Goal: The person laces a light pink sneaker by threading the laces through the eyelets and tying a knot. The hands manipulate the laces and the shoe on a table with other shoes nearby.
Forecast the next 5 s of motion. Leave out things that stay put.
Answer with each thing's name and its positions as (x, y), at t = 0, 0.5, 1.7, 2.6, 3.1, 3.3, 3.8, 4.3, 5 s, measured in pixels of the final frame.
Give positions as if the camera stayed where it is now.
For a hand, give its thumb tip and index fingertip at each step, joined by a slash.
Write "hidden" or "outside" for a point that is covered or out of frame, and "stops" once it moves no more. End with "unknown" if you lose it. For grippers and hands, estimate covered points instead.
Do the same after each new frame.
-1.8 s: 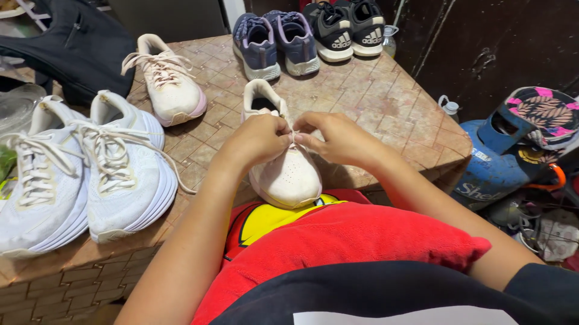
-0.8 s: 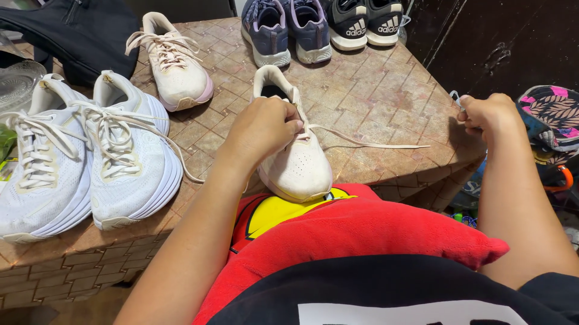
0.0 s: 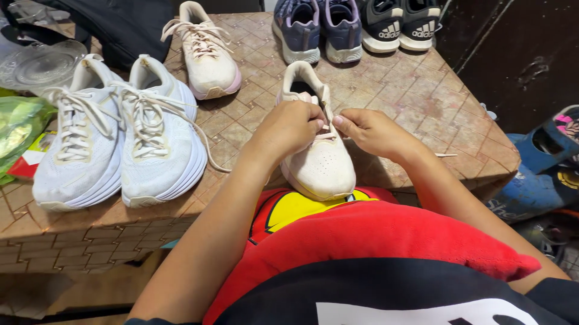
light pink sneaker: (313, 140) (285, 140) (282, 138) (280, 137) (280, 138) (281, 137) (285, 136) (292, 134) (293, 134)
light pink shoelace: (329, 132) (305, 129) (303, 123) (312, 119) (310, 121) (311, 114) (316, 116) (328, 114) (347, 108)
left hand: (322, 122)/(322, 123) (289, 128)/(287, 128) (289, 127)/(287, 131) (272, 128)/(283, 125) (269, 106)/(275, 106) (260, 105)/(269, 101) (316, 131)/(308, 102) (327, 129)/(315, 119) (319, 132)/(310, 123)
right hand: (335, 121)/(337, 132) (320, 117)/(317, 127) (314, 111)/(315, 118) (336, 105)/(344, 115) (341, 110)/(337, 132) (326, 112)/(315, 120) (328, 105)/(315, 104) (349, 95)/(339, 95) (436, 52)/(431, 51)

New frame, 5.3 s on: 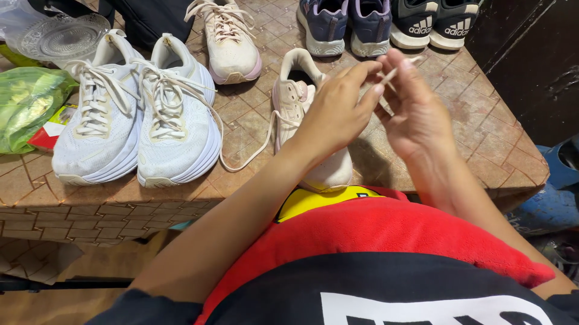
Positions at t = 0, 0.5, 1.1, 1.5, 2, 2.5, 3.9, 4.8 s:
light pink shoelace: (385, 81) (386, 106) (398, 25) (327, 122) (300, 125) (296, 127) (290, 120) (308, 122)
left hand: (377, 91)/(377, 72) (376, 115)/(381, 119) (383, 47)/(389, 33) (288, 73)/(279, 69) (293, 122)/(288, 126) (284, 116)/(289, 125) (222, 91)/(224, 73) (271, 111)/(275, 119)
right hand: (410, 60)/(399, 55) (453, 58)/(446, 54) outside (444, 50)/(443, 44) (304, 117)/(305, 108) (304, 119)/(303, 112) (351, 71)/(337, 68) (348, 137)/(347, 129)

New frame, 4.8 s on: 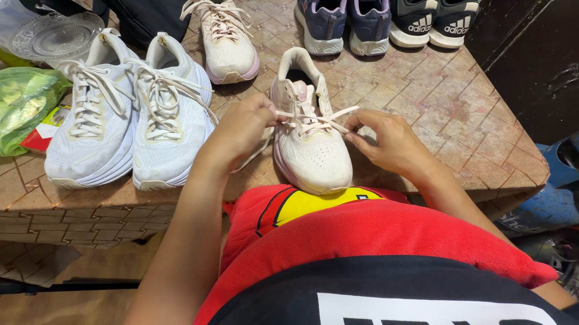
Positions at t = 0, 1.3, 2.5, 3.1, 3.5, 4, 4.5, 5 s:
light pink shoelace: (308, 120) (318, 117) (318, 120) (315, 123) (308, 120) (276, 113) (302, 123) (285, 117)
left hand: (269, 110)/(274, 118) (314, 93)/(305, 94) (290, 25)/(293, 43) (302, 73)/(299, 68) (294, 113)/(283, 112) (224, 109)/(222, 112) (275, 101)/(289, 87) (259, 113)/(255, 115)
right hand: (347, 136)/(347, 127) (356, 101)/(336, 85) unknown

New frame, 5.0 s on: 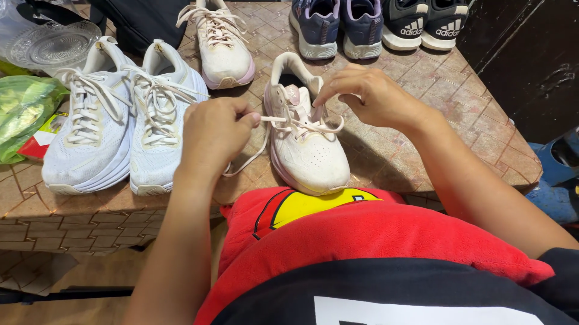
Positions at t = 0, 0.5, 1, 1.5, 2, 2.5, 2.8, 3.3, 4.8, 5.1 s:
light pink shoelace: (285, 121) (318, 124) (320, 113) (310, 124) (297, 126) (265, 112) (294, 120) (285, 125) (289, 65) (263, 107)
left hand: (259, 118)/(255, 120) (311, 127)/(314, 116) (315, 124)/(305, 116) (306, 109)/(304, 121) (281, 110)/(273, 122) (205, 93)/(203, 101) (281, 124)/(278, 119) (288, 140)/(279, 154) unknown
right hand: (342, 103)/(318, 103) (339, 116)/(330, 106) (331, 114)/(331, 115) (319, 114)/(320, 120) (318, 101)/(317, 109) (319, 105)/(319, 109) (319, 107)/(316, 103) (299, 142)/(297, 126) (332, 87)/(323, 91) (298, 93)/(288, 87)

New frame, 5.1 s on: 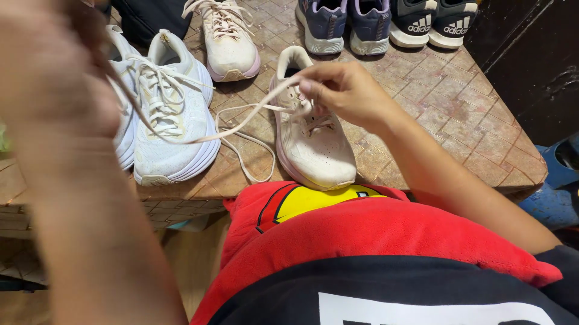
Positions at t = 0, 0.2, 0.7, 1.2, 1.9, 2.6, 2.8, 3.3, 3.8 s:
light pink shoelace: (267, 99) (281, 113) (309, 96) (319, 103) (322, 110) (329, 108) (329, 109) (327, 113) (345, 100)
left hand: outside (263, 31)/(264, 6) (307, 82)/(305, 85) (320, 97)/(318, 89) (314, 104)/(313, 103) (321, 107)/(319, 104) (320, 103)/(315, 103) (321, 109)/(319, 108) (325, 109)/(320, 110)
right hand: (301, 87)/(291, 81) (330, 84)/(313, 64) (335, 92)/(336, 93) (332, 84)/(332, 90) (331, 98)/(331, 103) (333, 102)/(338, 104) (330, 103)/(336, 105) (335, 103)/(333, 105) (438, 72)/(435, 75)

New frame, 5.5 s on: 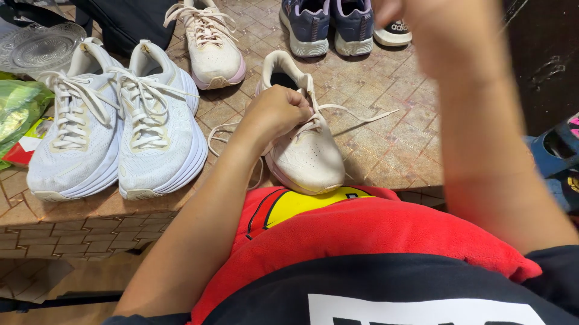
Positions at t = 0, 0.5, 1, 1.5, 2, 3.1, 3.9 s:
light pink sneaker: (299, 129) (303, 129) (303, 129) (303, 129) (306, 130) (304, 129) (311, 128)
light pink shoelace: (321, 108) (314, 114) (331, 104) (315, 113) (317, 109) (308, 116) (332, 107)
left hand: (310, 114)/(306, 117) (312, 112)/(307, 117) (311, 112)/(308, 118) (309, 105)/(312, 112) (307, 106)/(310, 116) (285, 107)/(279, 118) (313, 111)/(304, 104)

